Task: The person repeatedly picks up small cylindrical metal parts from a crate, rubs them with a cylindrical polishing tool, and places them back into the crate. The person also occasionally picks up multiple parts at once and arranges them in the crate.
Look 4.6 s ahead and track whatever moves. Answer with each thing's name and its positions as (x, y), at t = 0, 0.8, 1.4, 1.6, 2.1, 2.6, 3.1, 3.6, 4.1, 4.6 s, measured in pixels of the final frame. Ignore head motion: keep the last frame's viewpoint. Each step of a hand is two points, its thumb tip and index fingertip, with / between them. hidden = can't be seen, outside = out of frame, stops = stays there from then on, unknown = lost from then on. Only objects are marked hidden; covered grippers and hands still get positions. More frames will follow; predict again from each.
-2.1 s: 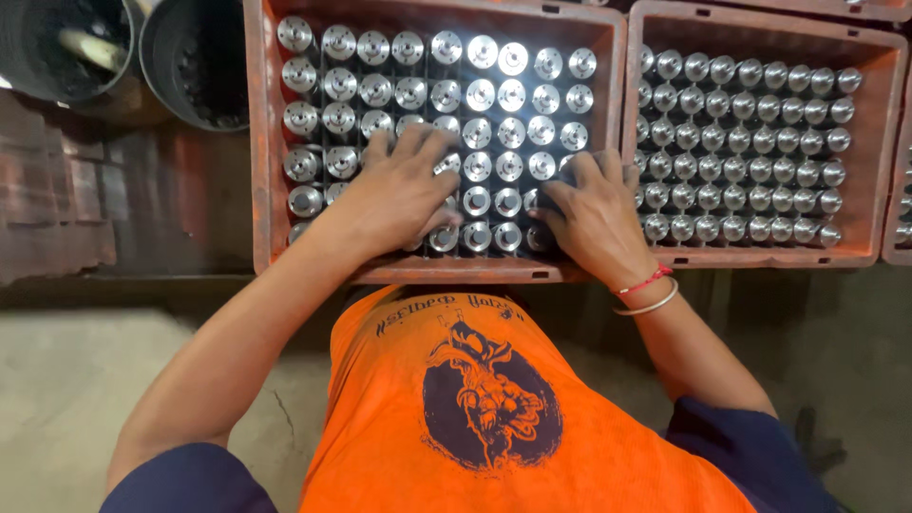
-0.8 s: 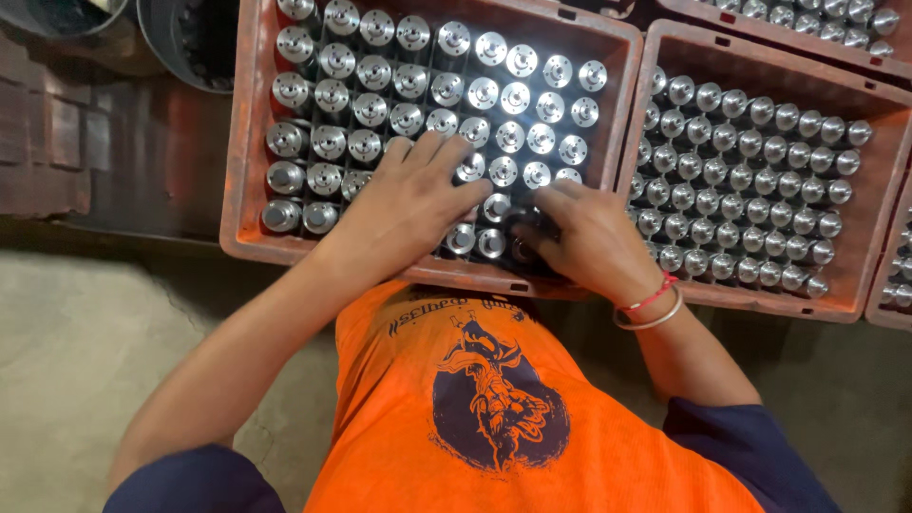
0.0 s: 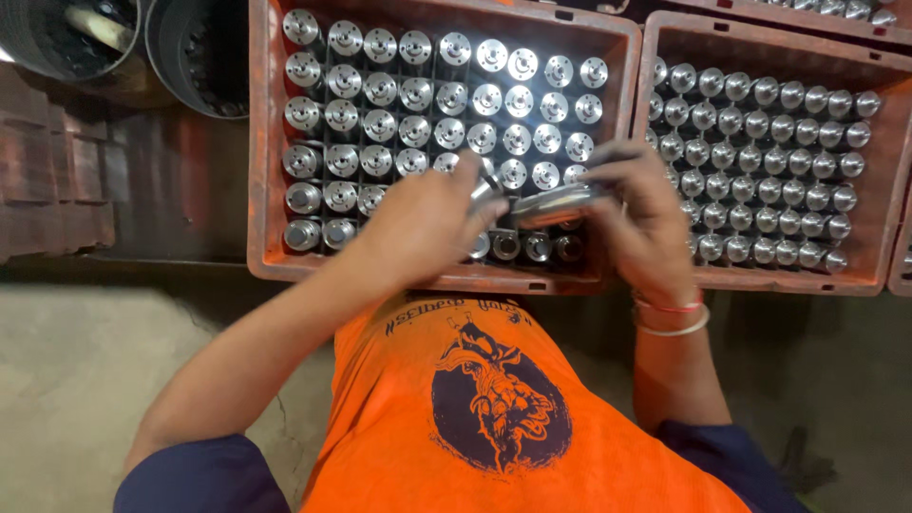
shiny steel cylinder: (482, 190) (423, 197) stops
shiny steel cylinder: (556, 205) (501, 208) stops
shiny steel cylinder: (302, 198) (302, 198) (294, 189) (211, 169) (287, 185) (298, 182) stops
shiny steel cylinder: (504, 245) (504, 245) (528, 243) (581, 245) (527, 252) (531, 254) hidden hidden hidden hidden
shiny steel cylinder: (301, 235) (301, 235) (301, 235) (301, 235) (301, 235) (301, 235) (301, 230) (269, 185) (299, 224) hidden
shiny steel cylinder: (477, 245) (477, 245) (477, 245) (477, 245) (477, 245) (477, 245) (471, 240) (523, 225) (480, 244) (439, 243)
left hand: (501, 205)/(470, 178) (309, 184)/(287, 161) (295, 195)/(278, 178) (205, 183)/(207, 154) (292, 224)/(300, 195) (317, 248)/(299, 208) (298, 243)/(284, 223) (282, 170)/(285, 146) (298, 260)/(299, 238) (315, 246)/(308, 237)
right hand: (573, 203)/(578, 179) (507, 219)/(523, 205) (519, 248)/(529, 227) (577, 232)/(572, 213) (516, 265)/(526, 244) (513, 265)/(531, 239) (477, 259)/(496, 231) (554, 216)/(538, 206) (475, 255)/(483, 236) (440, 254)/(455, 231)

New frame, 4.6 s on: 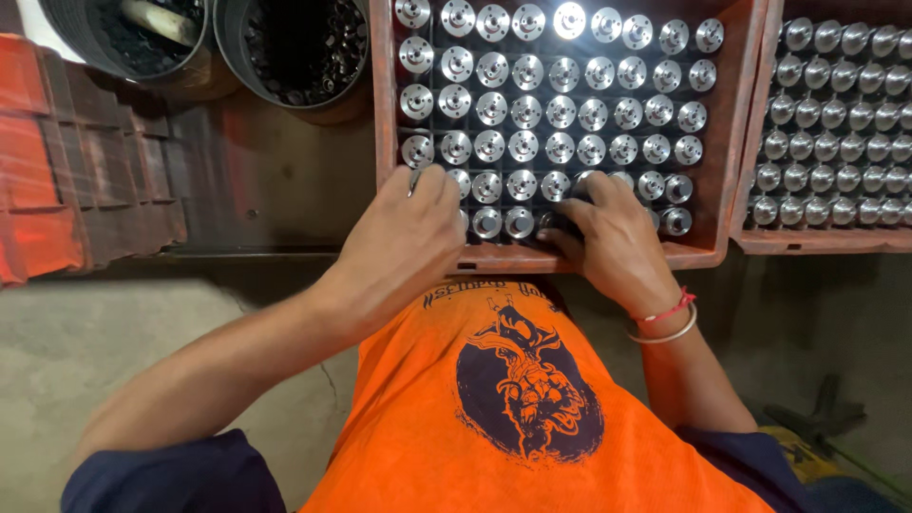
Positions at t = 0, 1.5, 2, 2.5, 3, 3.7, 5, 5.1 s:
shiny steel cylinder: (550, 224) (580, 221) stops
shiny steel cylinder: hidden (490, 227) (491, 217) (478, 205) (489, 188) hidden hidden hidden
shiny steel cylinder: hidden (639, 230) (692, 214) (662, 240) (655, 233) (639, 220) stops
left hand: (434, 235)/(426, 227) (464, 245)/(484, 222) (490, 216)/(489, 194) (477, 247)/(484, 217) (499, 245)/(500, 216) (510, 238)/(515, 214) (572, 204)/(570, 165) (549, 173)/(547, 132)
right hand: (545, 235)/(561, 210) (637, 241)/(648, 218) (663, 230)/(684, 189) (649, 258)/(659, 229) (657, 254)/(670, 225) (668, 208)/(691, 194) (675, 208)/(690, 186) (666, 205)/(677, 192)

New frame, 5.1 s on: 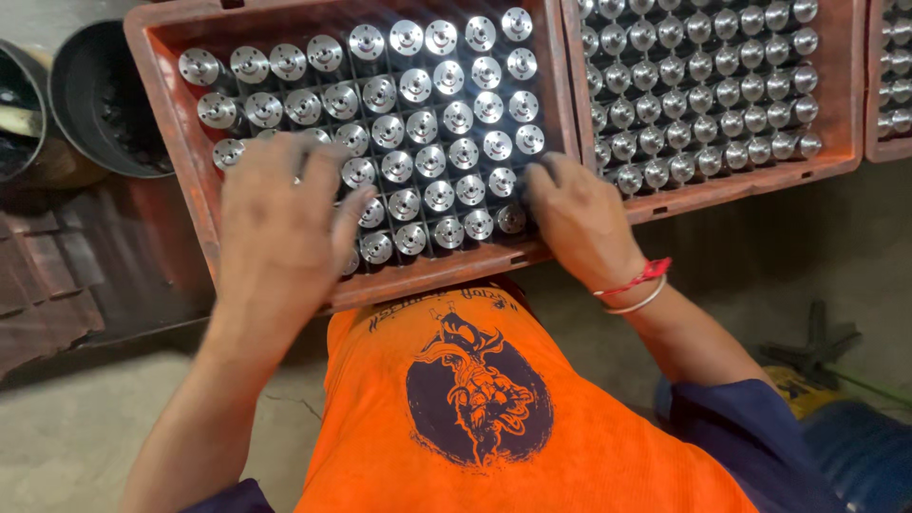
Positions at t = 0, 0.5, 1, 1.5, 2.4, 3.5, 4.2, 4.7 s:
shiny steel cylinder: hidden (548, 195) (618, 181) (567, 204) (549, 200) (554, 214) (547, 199) hidden
handful of small dark caps: hidden hidden hidden hidden hidden hidden (150, 130) (130, 169)
left hand: (370, 195)/(348, 157) (148, 214)/(121, 211) (139, 221)/(132, 218) (171, 106)/(132, 74) (226, 124)/(188, 76) (190, 118)/(170, 83) (97, 73)/(124, 83) (78, 113)/(109, 134)
right hand: (531, 191)/(535, 177) (552, 210)/(564, 188) (652, 166)/(626, 142) (546, 204)/(566, 182) (544, 192)/(565, 187) (554, 186)/(566, 199) (530, 180)/(546, 181) (345, 177)/(331, 143)

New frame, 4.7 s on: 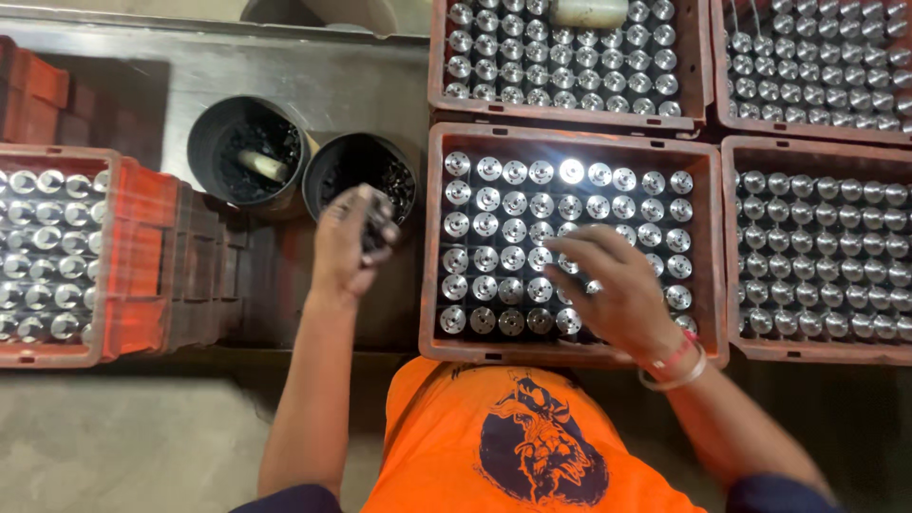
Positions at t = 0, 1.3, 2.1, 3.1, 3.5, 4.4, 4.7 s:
handful of small dark caps: (376, 228) (417, 266) (430, 261) (409, 243) (412, 231) (414, 232) (403, 241)
left hand: (365, 185)/(375, 202) (404, 234)/(431, 231) (422, 229)/(440, 237) (410, 226)/(416, 217) (413, 212)/(424, 207) (406, 205)/(411, 204) (395, 216)/(400, 213)
right hand: (545, 270)/(546, 244) (467, 165)/(464, 148) (478, 177)/(468, 169) (465, 187)/(461, 181) (475, 203)/(466, 207) (466, 219)/(462, 214) (479, 234)/(467, 231)

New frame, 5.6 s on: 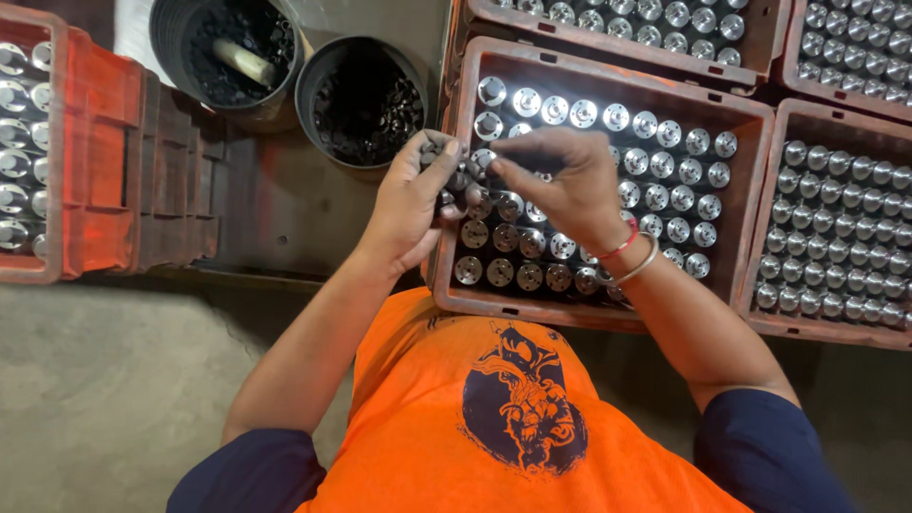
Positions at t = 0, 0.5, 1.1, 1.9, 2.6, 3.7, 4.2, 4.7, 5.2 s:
handful of small dark caps: (456, 180) (420, 193) (437, 208) (413, 208) (431, 230) (378, 188) (389, 216) (383, 211) (390, 217)
small dark cap: (493, 157) (478, 199) (474, 203) stops
left hand: (453, 148)/(455, 155) (421, 164)/(429, 159) (449, 190)/(457, 189) (433, 189)/(435, 191) (443, 198)/(462, 205) (374, 128)/(423, 135) (393, 173)/(432, 176) (386, 165)/(423, 168) (399, 185)/(417, 190)
right hand: (493, 165)/(490, 150) (496, 226)/(493, 215) (498, 212)/(494, 195) (489, 245)/(490, 230) (472, 214)/(480, 201) (556, 222)/(563, 211) (507, 218)/(499, 210) (501, 212)/(501, 211) (495, 282)/(493, 270)

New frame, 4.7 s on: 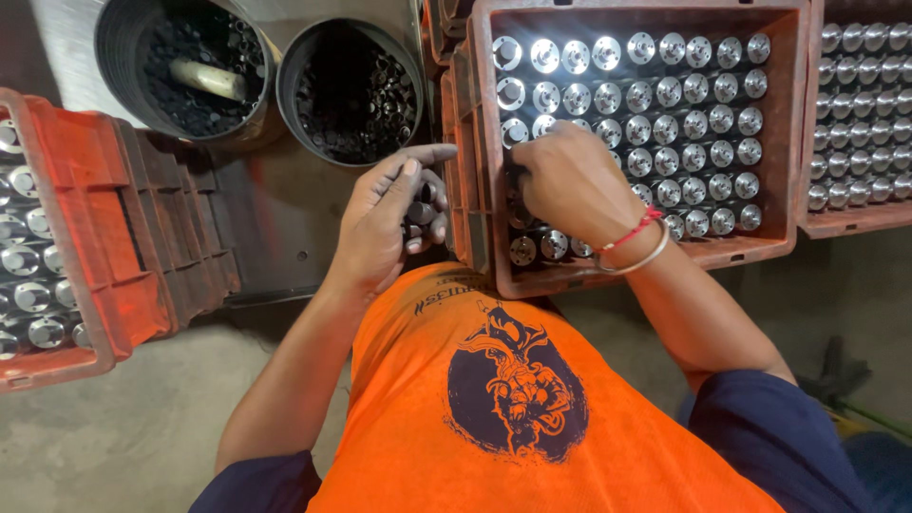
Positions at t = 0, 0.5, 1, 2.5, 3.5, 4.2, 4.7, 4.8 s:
handful of small dark caps: (420, 208) (430, 213) (426, 222) (442, 234) (473, 245) (477, 234) (519, 221) (520, 213)
left hand: (413, 159)/(450, 151) (431, 177)/(451, 178) (425, 187)/(442, 192) (450, 204)/(468, 209) (508, 235)/(503, 225) (487, 205)/(502, 196) (523, 185)/(524, 185) (518, 178)/(520, 176)
right hand: (533, 175)/(531, 173) (548, 251)/(544, 239) (553, 247)/(547, 237) (545, 246)/(540, 228) (520, 251)/(526, 239) (577, 257)/(573, 255) (600, 267)/(559, 249) (587, 270)/(559, 251)

